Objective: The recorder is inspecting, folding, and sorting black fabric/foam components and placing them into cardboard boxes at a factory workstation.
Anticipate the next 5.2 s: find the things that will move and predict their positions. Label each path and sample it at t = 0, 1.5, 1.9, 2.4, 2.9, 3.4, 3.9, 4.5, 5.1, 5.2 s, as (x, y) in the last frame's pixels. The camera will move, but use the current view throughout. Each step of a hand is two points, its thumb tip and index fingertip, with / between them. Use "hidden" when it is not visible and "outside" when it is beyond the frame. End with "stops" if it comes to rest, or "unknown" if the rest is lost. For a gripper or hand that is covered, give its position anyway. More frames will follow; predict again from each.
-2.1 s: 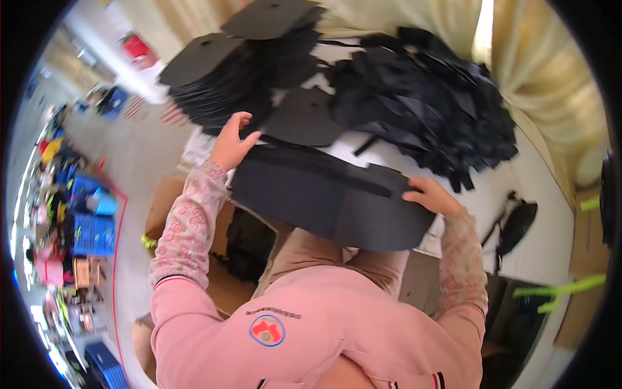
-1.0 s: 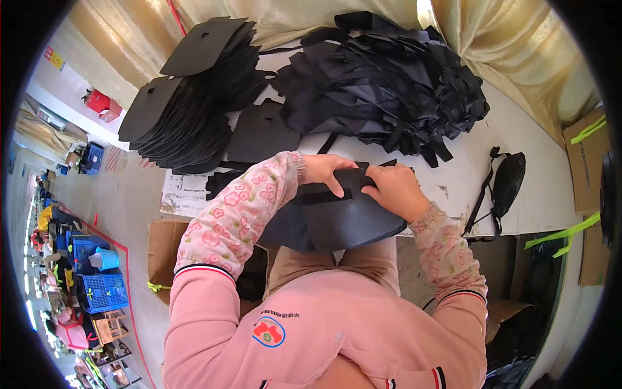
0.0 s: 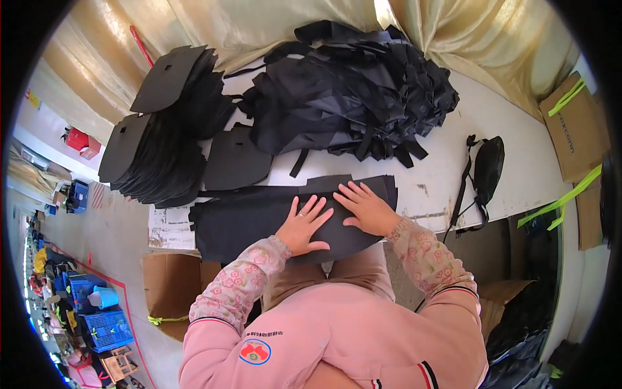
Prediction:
black fabric piece with strap: hidden (363, 81) (305, 138) (264, 172) (202, 172) (196, 128) (216, 163) (272, 258) (291, 222) (287, 222)
left hand: (328, 249)/(332, 211) (339, 266)/(345, 230) (295, 194)/(289, 178) (248, 180)/(247, 171) (249, 151)/(241, 125) (262, 157)/(176, 97) (183, 152)/(162, 137) (178, 247)/(177, 244) (229, 213)/(219, 211) (224, 212)/(217, 207)
right hand: (347, 225)/(337, 195) (392, 111)/(392, 100) (276, 216)/(267, 212) (287, 175)/(277, 168) (207, 240)/(177, 247) (187, 49)/(174, 41) (327, 162)/(317, 151) (387, 268)/(390, 254) (348, 219)/(337, 188) (341, 234)/(327, 201)

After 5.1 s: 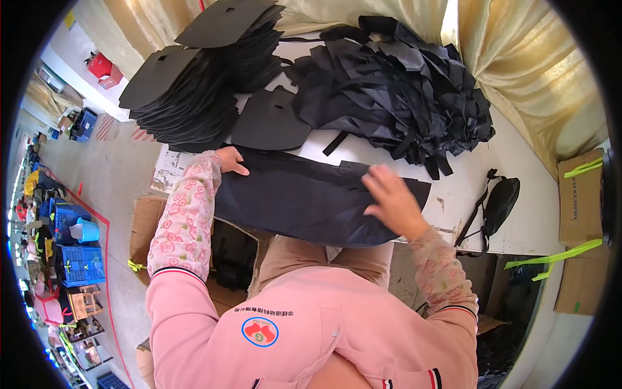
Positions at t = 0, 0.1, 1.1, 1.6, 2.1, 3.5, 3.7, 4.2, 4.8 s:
black slotted foam panel: (270, 122) (270, 122) (274, 120) (270, 108) (313, 176) (361, 210) (361, 210) (356, 212) (366, 211)
black fabric piece with strap: (311, 199) (306, 199) (280, 201) (294, 198) (254, 217) (307, 212) (310, 214) (307, 219) (296, 217)
left hand: (246, 174)/(236, 169) (241, 172)/(235, 165) (275, 156)/(275, 133) (236, 148)/(244, 125) (284, 191)/(285, 150) (351, 187)/(355, 174) (355, 194)/(365, 184) (352, 198)/(366, 190) (346, 233)/(365, 201)
right hand: (370, 212)/(370, 180) (359, 224)/(356, 190) (312, 170)/(313, 172) (323, 141)/(325, 141) (318, 151)/(315, 149) (378, 197)/(383, 174) (379, 197)/(387, 175) (376, 198)/(384, 179) (404, 158)/(411, 143)

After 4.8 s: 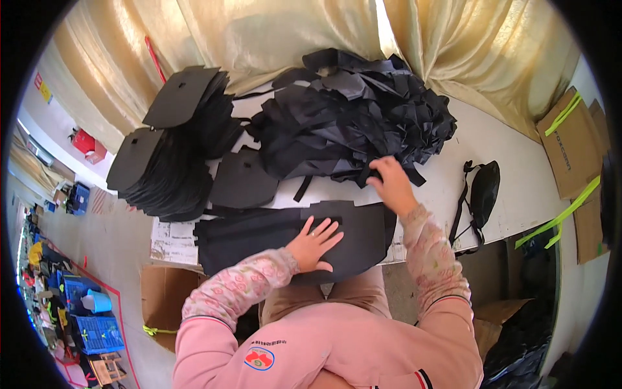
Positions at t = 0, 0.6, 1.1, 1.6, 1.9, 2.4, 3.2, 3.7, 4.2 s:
black fabric piece with strap: hidden (339, 85) (293, 112) (264, 188) (246, 197) (205, 190) (247, 262) (295, 244) (287, 244)
left hand: (333, 268)/(342, 234) (325, 250)/(329, 219) (279, 195)/(249, 164) (252, 171)/(251, 161) (215, 171)/(231, 160) (155, 190)/(145, 176) (177, 232)/(177, 223) (229, 242)/(220, 239) (210, 235)/(208, 230)
right hand: (370, 183)/(373, 167) (331, 114)/(332, 106) (279, 167)/(272, 147) (281, 189)/(280, 146) (286, 175)/(285, 131) (269, 156)/(268, 145) (330, 307)/(328, 295) (376, 217)/(380, 208) (341, 262)/(332, 231)

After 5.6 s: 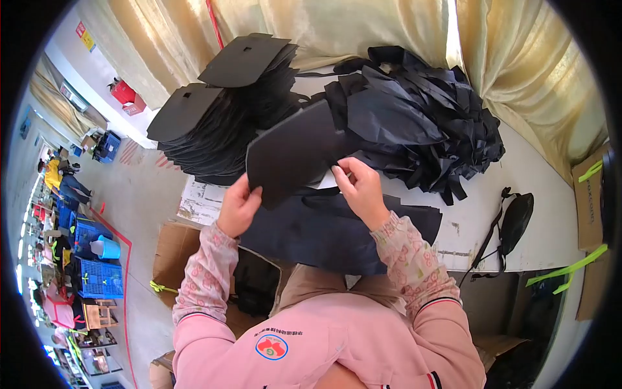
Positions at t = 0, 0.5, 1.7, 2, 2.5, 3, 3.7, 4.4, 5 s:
black slotted foam panel: (294, 153) (310, 183) (351, 230) (375, 235) (370, 242) (369, 242) (379, 235) (378, 251) (378, 251)
black fabric piece with strap: (321, 231) (319, 235) (270, 222) (284, 221) (312, 245) (313, 248) (279, 207) stops
black fabric piece with strap: (391, 117) (391, 117) (391, 117) (391, 117) (391, 117) (391, 117) (391, 117) (403, 139) (343, 145)
left hand: (261, 188)/(267, 166) (261, 215)/(279, 198) (229, 177)/(229, 174) (205, 191)/(201, 186) (366, 225)/(378, 213) (367, 221)/(377, 205) (375, 227)/(391, 202) (388, 203)/(380, 155) (330, 142)/(330, 117)
right hand: (337, 170)/(340, 171) (336, 185)/(339, 182) (375, 205)/(369, 191) (394, 213)/(391, 198) (390, 226)/(382, 198) (390, 227)/(385, 200) (400, 211)/(404, 192) (423, 105)/(431, 106) (340, 179)/(364, 111)

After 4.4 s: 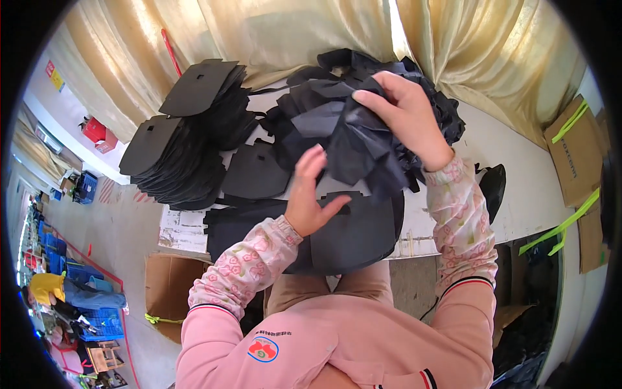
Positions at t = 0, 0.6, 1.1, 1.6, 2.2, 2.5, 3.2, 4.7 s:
black slotted foam panel: (256, 172) (256, 172) (256, 172) (256, 172) (256, 172) (256, 172) (259, 171) (287, 219)
black fabric piece with strap: (352, 136) (289, 154) (257, 188) (295, 276) (299, 236) (296, 237) (286, 237) (343, 246)
left hand: (346, 200)/(328, 155) (276, 151)/(271, 129) (199, 166)/(195, 153) (196, 247)/(196, 236) (224, 229)/(219, 221) (220, 215)/(219, 206) (259, 203)/(255, 180) (278, 200)/(277, 194)
right hand: (358, 100)/(368, 99) (279, 182)/(290, 117) (336, 247)/(332, 236) (380, 266)/(375, 253) (346, 245)/(338, 221) (348, 251)/(337, 220) (306, 199)/(303, 197) (296, 222)/(282, 208)

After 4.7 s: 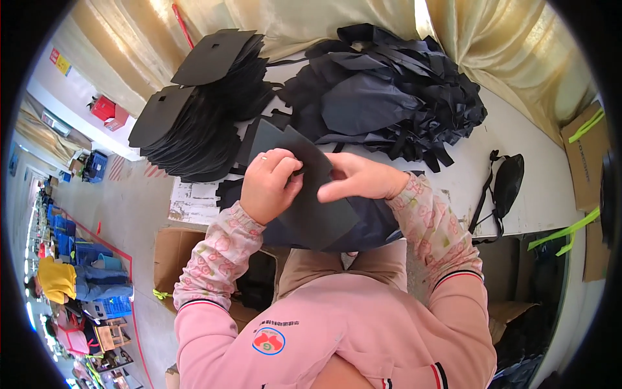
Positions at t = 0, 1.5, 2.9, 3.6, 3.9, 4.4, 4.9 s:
black slotted foam panel: (309, 190) (360, 211) (374, 214) stops
black fabric piece with strap: (364, 222) (302, 224) (280, 215) stops
black fabric piece with strap: (364, 105) (364, 105) (355, 103) (303, 129) (311, 120) (278, 136) (240, 148)
left hand: (298, 170)/(297, 164) (351, 197)/(365, 185) (346, 206)/(343, 164) (296, 103)/(302, 84) (266, 101)/(269, 92) (251, 106)/(251, 98) (202, 125)/(205, 120)
right hand: (318, 194)/(302, 179) (375, 198)/(380, 179) (372, 102)/(375, 86) (343, 138)/(341, 126) (390, 119)/(387, 113) (295, 182)/(308, 137) (297, 149)/(297, 130)

